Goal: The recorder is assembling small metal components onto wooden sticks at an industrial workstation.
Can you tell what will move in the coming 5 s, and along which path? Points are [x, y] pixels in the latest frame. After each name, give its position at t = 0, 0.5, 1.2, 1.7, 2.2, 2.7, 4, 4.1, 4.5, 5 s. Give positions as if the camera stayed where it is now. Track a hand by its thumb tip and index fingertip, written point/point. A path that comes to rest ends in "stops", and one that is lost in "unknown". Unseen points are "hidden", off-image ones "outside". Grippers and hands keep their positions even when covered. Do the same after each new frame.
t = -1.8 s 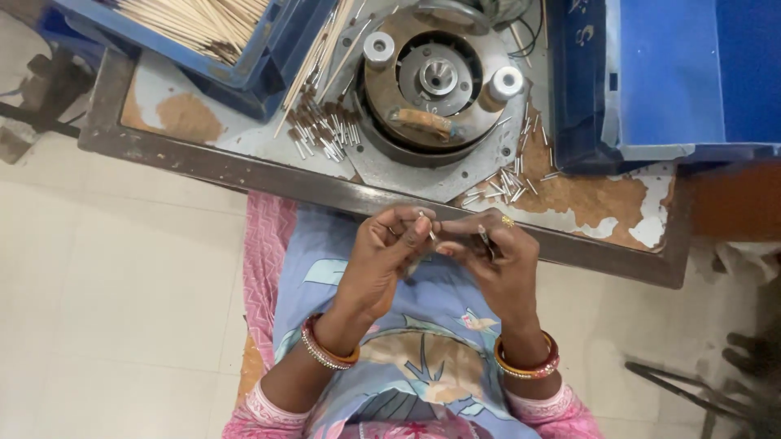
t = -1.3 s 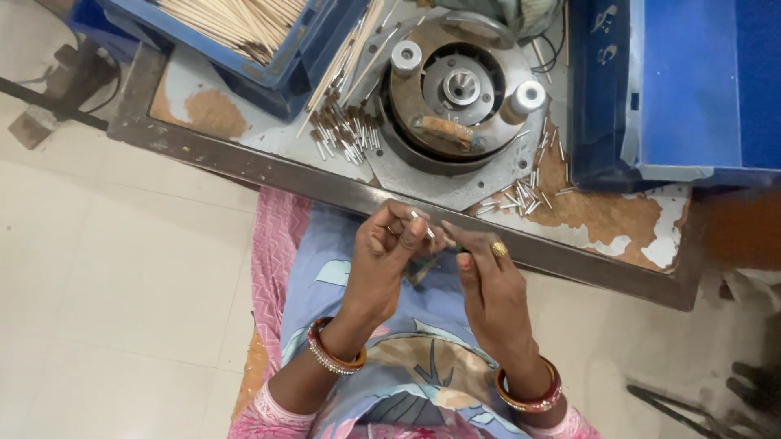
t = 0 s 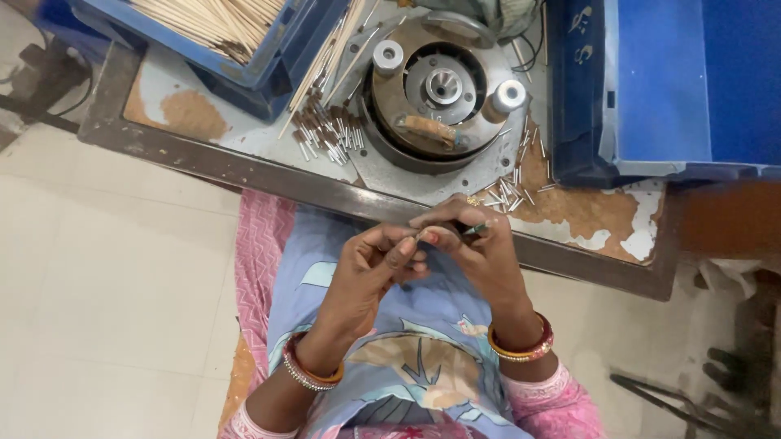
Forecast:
thin green hand tool: [476, 228] [477, 219] [481, 226] [547, 195] [565, 194] [470, 230] [415, 244] [416, 246] [448, 220] [456, 219]
small silver metal pin: [417, 237] [416, 235] [365, 200] [307, 158] stops
small silver metal pin: hidden hidden hidden hidden hidden [423, 235] [398, 232] [399, 231] [408, 239] [410, 238]
left hand: [405, 241]/[416, 240] [409, 243]/[419, 236] [363, 200]/[359, 195] [305, 150]/[292, 156] [398, 212]/[396, 202] [407, 243]/[404, 223] [398, 237]/[400, 228] [394, 236]/[398, 227] [397, 250]/[408, 242] [402, 248]/[415, 239]
right hand: [427, 232]/[421, 223] [437, 225]/[428, 231] [463, 220]/[456, 229] [541, 201]/[546, 187] [558, 198]/[568, 195] [455, 237]/[442, 225] [423, 258]/[416, 231] [422, 259]/[417, 232] [421, 233]/[411, 228] [437, 228]/[422, 223]

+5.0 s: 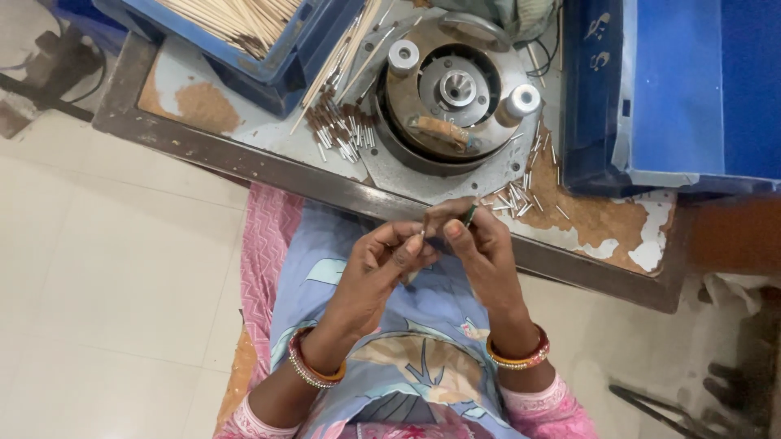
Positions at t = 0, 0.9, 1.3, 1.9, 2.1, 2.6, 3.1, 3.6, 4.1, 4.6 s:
thin green hand tool: [470, 216] [573, 222] [564, 226] [480, 253] [480, 258] [426, 247] [429, 249] [472, 232] [473, 225] [447, 245]
small silver metal pin: [422, 233] [300, 151] hidden hidden hidden hidden hidden hidden hidden hidden
small silver metal pin: hidden hidden [538, 202] [417, 240] [423, 247] [401, 226] [418, 233] [429, 245] [431, 247] [421, 228]
left hand: [414, 242]/[426, 235] [307, 155]/[291, 159] [407, 219]/[402, 200] [412, 238]/[419, 234] [421, 250]/[424, 245] [397, 225]/[401, 223] [419, 241]/[418, 235] [422, 256]/[429, 248] [424, 256]/[430, 251] [412, 235]/[428, 234]
right hand: [450, 224]/[435, 218] [567, 226]/[581, 216] [546, 215]/[551, 219] [438, 257]/[446, 239] [434, 259]/[442, 250] [433, 259]/[423, 229] [436, 258]/[433, 234] [445, 237]/[436, 231] [446, 234]/[438, 238] [435, 248]/[423, 237]

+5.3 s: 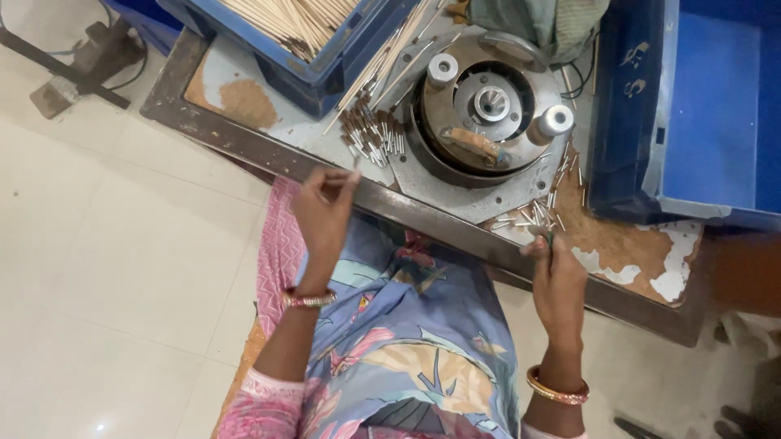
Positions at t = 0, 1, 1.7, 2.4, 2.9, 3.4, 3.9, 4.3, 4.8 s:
thin green hand tool: [549, 239] [587, 217] [553, 235] [517, 257] [471, 249] [466, 252] [509, 235] [519, 227] [476, 239]
small silver metal pin: hidden hidden [527, 230] [475, 243] [448, 222] [455, 235] [464, 239] [459, 229] [434, 217]
left hand: [356, 175]/[350, 176] [438, 234]/[436, 219] [507, 230]/[523, 217] [473, 243]/[475, 239] [445, 220]/[449, 218] [452, 232]/[457, 229] [454, 248]/[460, 236] [450, 238]/[459, 233] [436, 226]/[432, 217]
right hand: [540, 239]/[539, 237] [574, 225]/[591, 216] [531, 237]/[535, 225] [481, 253]/[488, 240] [475, 261]/[474, 238] [470, 262]/[470, 244] [477, 235]/[472, 235] [504, 226]/[478, 231] [461, 243]/[452, 247]

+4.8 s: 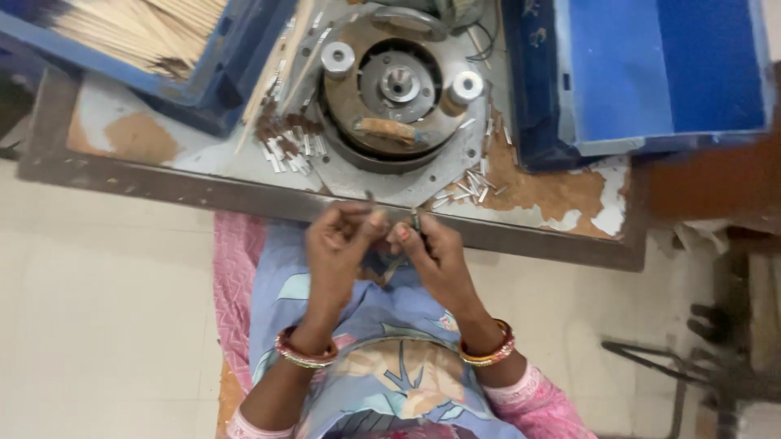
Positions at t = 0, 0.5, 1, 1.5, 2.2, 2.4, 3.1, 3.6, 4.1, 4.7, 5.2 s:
thin green hand tool: [416, 223] [502, 189] [527, 187] [512, 190] [482, 234] [475, 245] [402, 238] [399, 236] [436, 218] [449, 219] [449, 222]
small silver metal pin: [372, 210] [281, 158] hidden hidden hidden hidden hidden hidden hidden hidden hidden
small silver metal pin: hidden hidden hidden [480, 180] [420, 214] [413, 229] [374, 215] [383, 225] [393, 233] [393, 226] [375, 213]
left hand: [376, 219]/[371, 211] [282, 158]/[270, 162] [348, 190]/[338, 181] [448, 201]/[445, 186] [416, 214]/[424, 211] [405, 232]/[410, 228] [368, 215]/[372, 214] [381, 228]/[388, 223] [391, 245]/[398, 234] [383, 234]/[395, 226] [375, 221]/[375, 208]
right hand: [402, 231]/[396, 237] [497, 190]/[503, 186] [508, 192]/[520, 184] [485, 183]/[487, 181] [439, 226]/[446, 214] [427, 239]/[436, 232] [410, 249]/[400, 223] [407, 251]/[402, 227] [404, 228]/[400, 223] [424, 220]/[409, 229] [424, 226]/[420, 236]

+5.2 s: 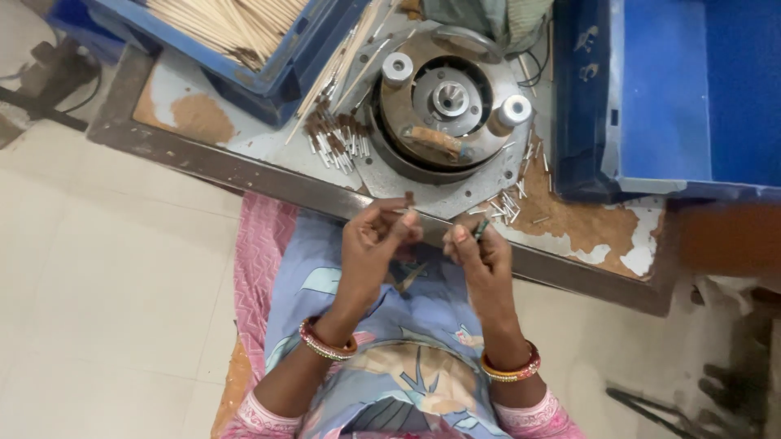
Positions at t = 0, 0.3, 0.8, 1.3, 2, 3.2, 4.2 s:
thin green hand tool: [480, 228] [559, 220] [546, 193] [490, 248] [442, 241] [480, 217] [454, 244]
small silver metal pin: [409, 210] [315, 156] hidden hidden hidden hidden hidden
small silver metal pin: hidden hidden hidden [452, 221] [416, 217] [424, 222] [423, 218]
left hand: [408, 217]/[409, 205] [319, 160]/[311, 165] [370, 187]/[363, 174] [452, 222]/[461, 216] [410, 213]/[411, 213] [415, 231]/[425, 224] [420, 225]/[421, 219]
right hand: [456, 229]/[448, 238] [553, 224]/[561, 220] [532, 192]/[540, 187] [463, 235]/[474, 226] [448, 251]/[442, 226] [451, 219]/[442, 211] [431, 236]/[427, 246]

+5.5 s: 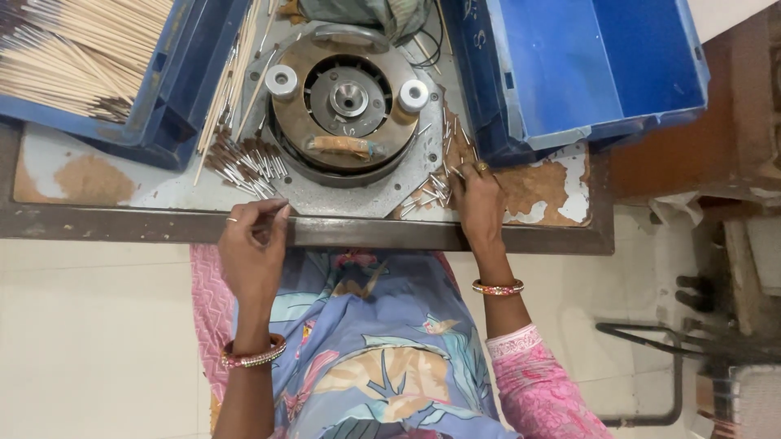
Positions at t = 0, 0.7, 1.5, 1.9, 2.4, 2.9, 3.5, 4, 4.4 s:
thin green hand tool: [459, 174] [477, 182] [394, 251] [398, 342] [382, 260] [369, 263] [367, 259] [398, 233] [397, 223]
small silver metal pin: hidden hidden [349, 244] [332, 244] [341, 246] [342, 246] [350, 251] [360, 252] [363, 257]
left hand: [287, 209]/[281, 203] [361, 229]/[357, 219] [338, 251]/[350, 242] [326, 242]/[335, 241] [331, 248]/[336, 244] [334, 249]/[340, 244] [345, 254]/[351, 249] [353, 267]/[364, 255] [357, 267]/[366, 259]
right hand: [453, 176]/[459, 172] [468, 183]/[471, 173] [366, 252]/[367, 241] [387, 273]/[384, 277] [386, 278]/[366, 252] [378, 273]/[366, 251] [379, 270]/[368, 249] [375, 245]/[367, 241] [371, 242]/[369, 246]

